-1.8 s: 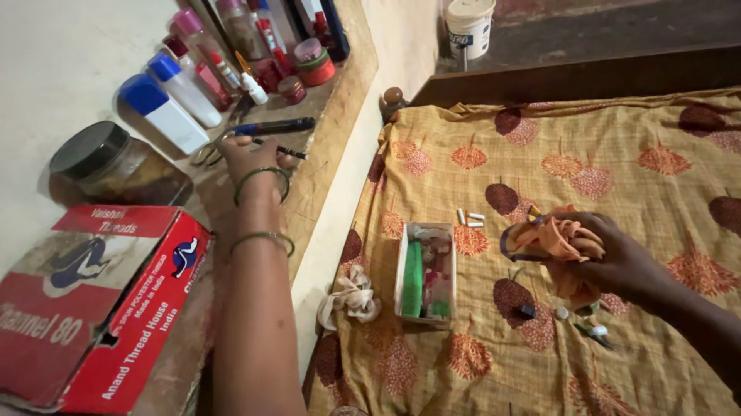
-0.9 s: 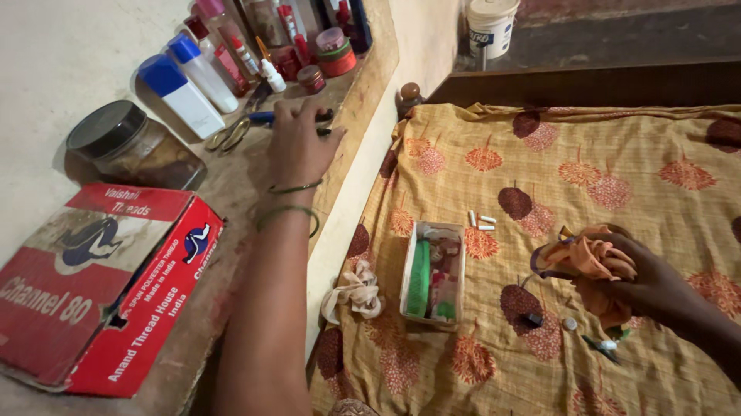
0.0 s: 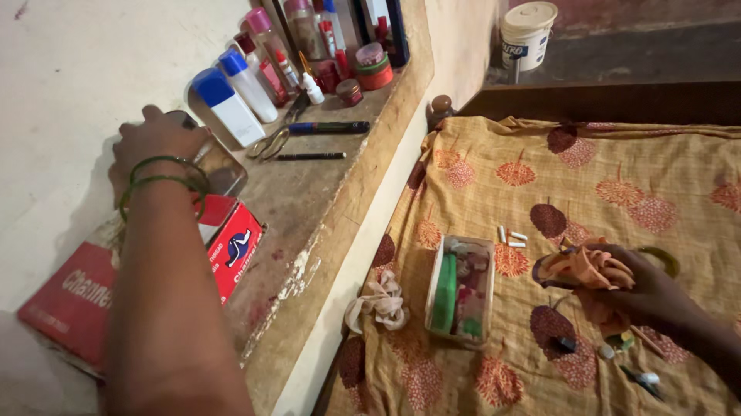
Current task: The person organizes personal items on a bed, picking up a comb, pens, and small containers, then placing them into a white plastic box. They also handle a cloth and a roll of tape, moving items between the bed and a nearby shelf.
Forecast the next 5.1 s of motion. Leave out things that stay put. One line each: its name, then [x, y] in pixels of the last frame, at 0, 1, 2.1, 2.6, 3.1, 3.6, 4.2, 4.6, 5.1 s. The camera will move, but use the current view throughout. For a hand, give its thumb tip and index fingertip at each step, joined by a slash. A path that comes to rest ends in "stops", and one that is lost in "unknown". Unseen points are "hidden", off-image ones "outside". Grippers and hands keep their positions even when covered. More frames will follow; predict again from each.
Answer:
orange cloth: [588, 277] [572, 273] [568, 283] [581, 290] [567, 286] [575, 291] [594, 301] [661, 363] [680, 387]
thin black pen: [310, 156] [283, 228] hidden hidden hidden hidden hidden hidden hidden
blue and black marker: [329, 127] [329, 127] [329, 127] [321, 124] [290, 174] [277, 189] [259, 211] stops
glass jar with black lid: [199, 156] [186, 139] stops
left hand: [208, 135]/[154, 122] [323, 217]/[310, 197] [259, 223]/[252, 208] [349, 120]/[352, 116] [280, 163]/[277, 163] [268, 182]/[268, 182] [488, 198]/[492, 200] [556, 316]/[555, 315] [618, 347]/[620, 345]
right hand: [593, 292]/[596, 248] [579, 289]/[579, 247] [571, 298]/[570, 256] [583, 304]/[586, 262] [570, 302]/[564, 261] [578, 305]/[577, 263] [602, 321]/[594, 277] [663, 376]/[663, 335] [677, 400]/[681, 362]

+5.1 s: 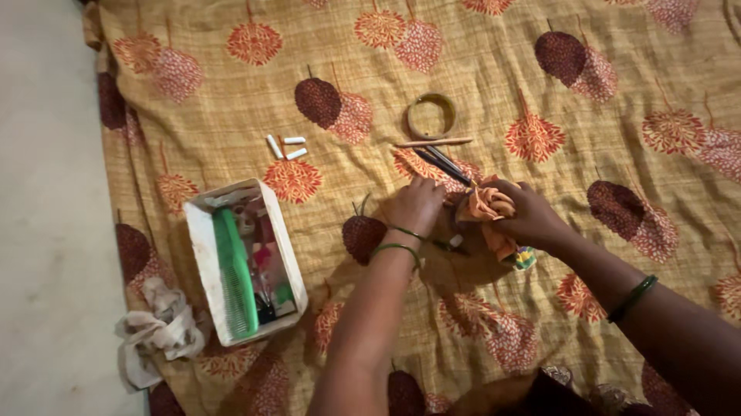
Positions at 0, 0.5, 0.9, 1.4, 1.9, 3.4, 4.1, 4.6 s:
orange cloth: [491, 211] [463, 184] [315, 312] outside hidden [442, 182] [515, 181] [516, 183]
wooden pencil: [419, 171] [389, 184] [236, 201] hidden hidden hidden hidden hidden
bunch of dark pens and a pencil: [442, 159] [442, 159] [442, 159] [442, 159] [442, 159] [442, 159] [422, 152] [429, 146]
left hand: [436, 196]/[438, 193] [395, 206]/[397, 200] [273, 187]/[239, 172] outside outside [380, 185]/[378, 175] [446, 174]/[446, 168] [425, 160]/[426, 147]
right hand: [491, 225]/[486, 185] [473, 203]/[465, 151] [365, 263]/[314, 192] [255, 304]/[191, 219] outside [452, 190]/[446, 139] [516, 198]/[515, 157] [515, 202]/[514, 159]

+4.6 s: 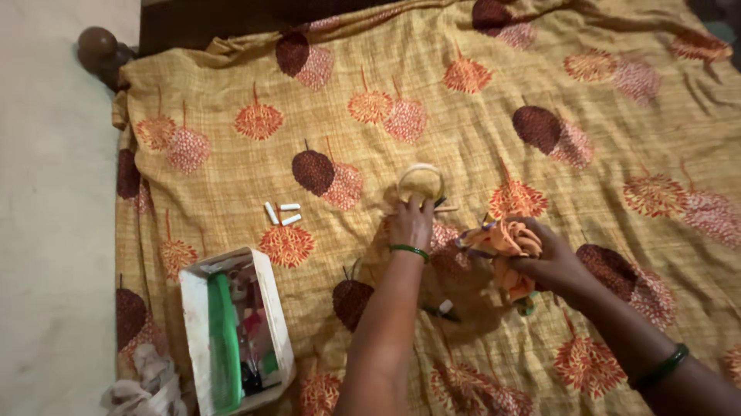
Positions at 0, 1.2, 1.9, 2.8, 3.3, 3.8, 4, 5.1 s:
orange cloth: [507, 246] [509, 252] [398, 251] [379, 304] [390, 279] [451, 344] stops
bunch of dark pens and a pencil: [426, 207] [381, 236] hidden [266, 312] [273, 350] [225, 361] [243, 370] hidden
left hand: [423, 219]/[424, 207] [406, 259]/[395, 255] [392, 229]/[398, 208] [295, 289]/[315, 270] [298, 290]/[317, 292] [270, 303]/[283, 263] [285, 312]/[305, 275] unknown
right hand: [508, 264]/[505, 223] [513, 272]/[504, 229] [437, 311]/[394, 261] [398, 340]/[327, 279] [423, 316]/[358, 256] [369, 269]/[357, 221] [298, 298]/[280, 245] outside

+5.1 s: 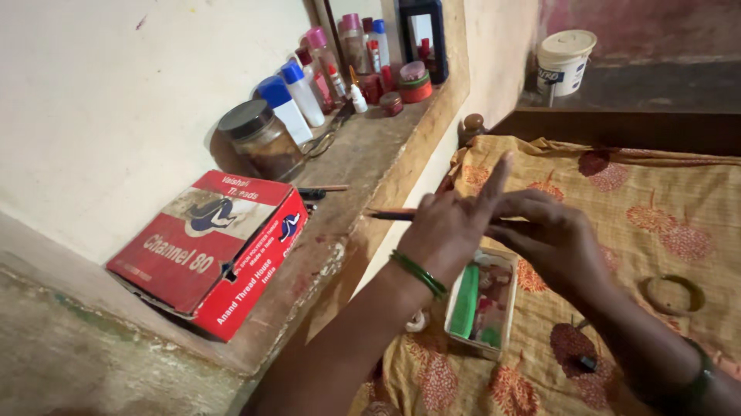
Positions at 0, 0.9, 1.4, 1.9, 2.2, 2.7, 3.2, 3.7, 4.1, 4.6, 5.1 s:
bunch of dark pens and a pencil: [431, 216] [404, 206] [417, 207] [444, 211] [504, 231] [534, 207] [341, 162] [321, 176] [317, 179] stops
left hand: [466, 220]/[501, 159] [469, 213]/[467, 210] [468, 212]/[468, 209] [492, 223]/[502, 212] [543, 259]/[568, 234] [571, 230]/[590, 219] [362, 167]/[368, 153] [347, 181]/[352, 160] [347, 181]/[337, 162] [359, 189]/[348, 167] [372, 193]/[352, 172]
right hand: [495, 232]/[488, 212] [348, 184]/[335, 174] [394, 143]/[395, 139] [619, 148]/[618, 153] outside outside [510, 273]/[504, 248] [389, 270]/[385, 240] [405, 271]/[402, 251] [412, 272]/[408, 256] [418, 275]/[414, 258]

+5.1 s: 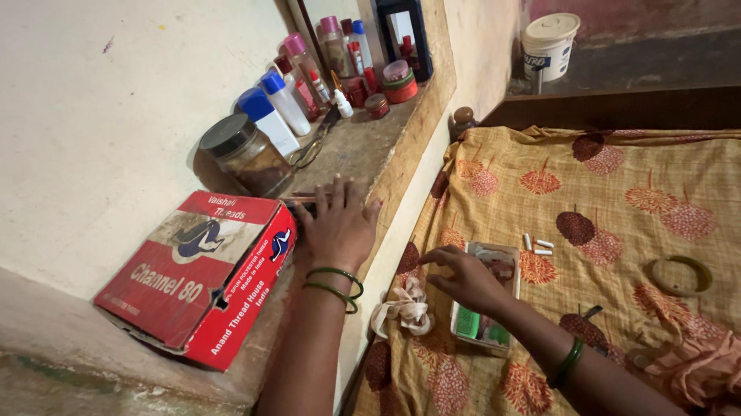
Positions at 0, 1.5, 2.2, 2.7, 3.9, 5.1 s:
bunch of dark pens and a pencil: [313, 196] [318, 193] [317, 195] [316, 193] [289, 204] [289, 204]
left hand: [373, 203]/[350, 182] [403, 207]/[351, 181] [403, 207]/[351, 182] [385, 174]/[342, 171] [722, 275]/outside outside
right hand: [428, 279]/[421, 262] [437, 284]/[429, 267] [439, 285]/[431, 269] [442, 285]/[435, 269] [545, 286]/[542, 280] outside

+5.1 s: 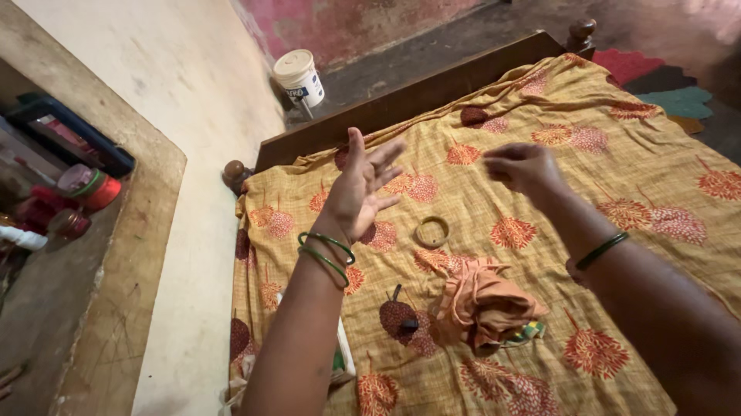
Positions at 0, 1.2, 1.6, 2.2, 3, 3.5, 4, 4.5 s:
bunch of dark pens and a pencil: [9, 379] outside outside outside outside hidden hidden hidden
small black container: [408, 326] [408, 326] [408, 326] [408, 326] [408, 326] [408, 326] [424, 330] [420, 334]
left hand: [349, 133]/[399, 142] [83, 335]/outside [98, 338]/[38, 365] [73, 338]/[8, 362] [108, 339]/[28, 338] [345, 304]/[331, 298] [412, 331]/[417, 326] [425, 345]/[422, 335]
right hand: [494, 161]/[492, 156] [309, 301]/[296, 281] [311, 300]/[300, 284] [298, 308]/[284, 286] [211, 331]/[189, 285] [358, 281]/[350, 263] [447, 317]/[442, 310] [448, 323]/[436, 312]

